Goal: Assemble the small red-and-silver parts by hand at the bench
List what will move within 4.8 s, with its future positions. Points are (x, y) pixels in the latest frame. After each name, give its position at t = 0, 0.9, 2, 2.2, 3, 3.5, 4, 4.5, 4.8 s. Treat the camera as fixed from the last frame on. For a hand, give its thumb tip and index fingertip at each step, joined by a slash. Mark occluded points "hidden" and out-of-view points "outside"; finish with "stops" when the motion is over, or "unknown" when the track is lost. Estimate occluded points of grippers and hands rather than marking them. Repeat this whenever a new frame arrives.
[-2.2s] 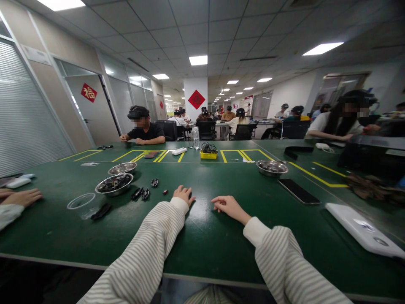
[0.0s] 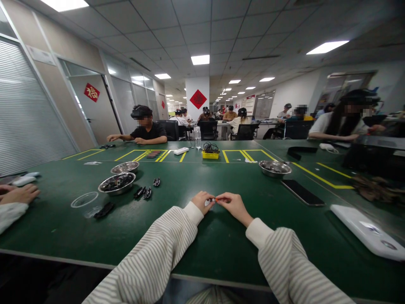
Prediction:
left hand: (214, 203)/(215, 200) (215, 200)/(217, 197) (185, 190)/(181, 186) (191, 192)/(186, 188) (192, 192)/(191, 189) (203, 198)/(209, 195) (208, 203)/(213, 195) (210, 203)/(212, 200) (213, 206)/(215, 202)

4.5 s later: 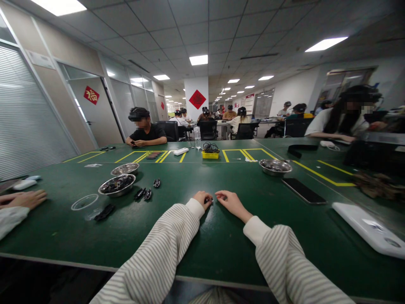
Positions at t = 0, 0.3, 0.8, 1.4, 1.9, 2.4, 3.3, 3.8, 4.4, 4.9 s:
small dark red-and-silver part: (209, 201) (212, 202) (212, 202) (211, 197) (212, 196) hidden hidden hidden (171, 195) (190, 198)
left hand: (210, 203)/(212, 200) (213, 206)/(215, 202) (212, 205)/(213, 202) (213, 200)/(213, 197) (214, 200)/(214, 197) (213, 200)/(215, 195) (177, 190)/(176, 185) (189, 192)/(184, 187) (205, 198)/(204, 187) (189, 197)/(193, 194)

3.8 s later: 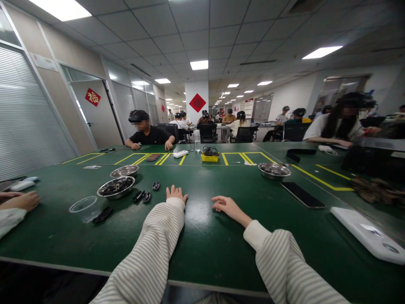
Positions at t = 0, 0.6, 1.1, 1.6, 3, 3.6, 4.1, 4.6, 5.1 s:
small red cap: hidden (218, 206) (222, 204) (217, 203) (214, 199) hidden hidden (177, 190) (196, 197)
small dark red-and-silver part: hidden (170, 197) (189, 201) (210, 205) (210, 200) hidden hidden hidden hidden
left hand: (188, 195)/(182, 189) (204, 201)/(203, 189) (188, 199)/(192, 197) (210, 210)/(213, 205) (212, 203)/(214, 199) (212, 204)/(215, 201) (203, 196)/(204, 193) (176, 192)/(176, 190) (186, 196)/(179, 189)
right hand: (215, 206)/(212, 201) (221, 201)/(217, 198) (217, 206)/(216, 205) (217, 205)/(213, 202) (215, 203)/(215, 199) (216, 202)/(216, 202) (220, 198)/(218, 200) (218, 200)/(217, 202) (217, 202)/(215, 204)

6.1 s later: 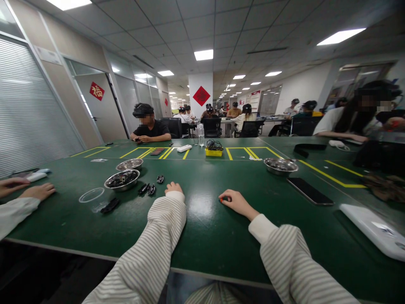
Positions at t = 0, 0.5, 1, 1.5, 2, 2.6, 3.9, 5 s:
small red cap: (228, 199) (219, 198) (216, 197) (216, 197) (216, 196) hidden hidden (228, 197)
small dark red-and-silver part: (191, 194) (211, 197) (212, 197) (212, 197) (212, 196) hidden hidden hidden
left hand: (178, 188)/(179, 187) (212, 202)/(216, 196) (214, 202)/(216, 195) (215, 201)/(215, 197) (216, 200)/(215, 196) (209, 195)/(211, 192) (182, 189)/(182, 184) (185, 191)/(187, 188)

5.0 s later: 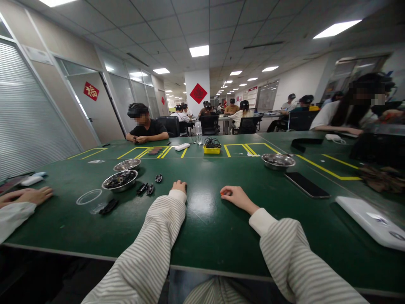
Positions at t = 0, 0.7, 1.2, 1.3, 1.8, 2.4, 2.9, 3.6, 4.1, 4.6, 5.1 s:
small red cap: (228, 193) (221, 195) (219, 192) (219, 193) hidden hidden (176, 183) (201, 189) (224, 195) (229, 195) (224, 190)
small dark red-and-silver part: hidden (214, 196) (215, 192) (215, 193) hidden hidden hidden (167, 189) (167, 189) (189, 190) (215, 191)
left hand: (185, 189)/(187, 186) (217, 198)/(216, 197) (217, 195)/(217, 193) (217, 195)/(217, 193) (216, 194)/(217, 190) (188, 182)/(189, 181) (174, 184)/(173, 182) (195, 191)/(193, 185) (222, 202)/(223, 193) (171, 188)/(173, 184) (216, 197)/(219, 190)
right hand: (223, 198)/(221, 195) (221, 197)/(219, 195) (220, 193)/(219, 192) (220, 192)/(219, 191) (221, 191)/(218, 192) (220, 195)/(217, 190) (220, 196)/(217, 192) (221, 196)/(217, 193) (231, 197)/(223, 192) (224, 198)/(222, 195) (223, 195)/(222, 191)

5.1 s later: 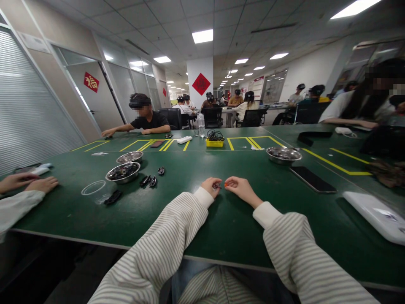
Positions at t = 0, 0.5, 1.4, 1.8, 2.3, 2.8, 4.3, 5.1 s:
small red cap: (227, 183) (224, 184) (222, 184) hidden hidden hidden (179, 176) hidden
small dark red-and-silver part: (218, 184) (218, 184) (217, 184) hidden hidden hidden hidden (174, 180)
left hand: (218, 190)/(221, 183) (220, 188)/(220, 182) (220, 187)/(221, 184) (219, 188)/(221, 183) (182, 176)/(183, 175) (181, 177)/(182, 176) (176, 180)/(174, 176) (220, 191)/(220, 188)

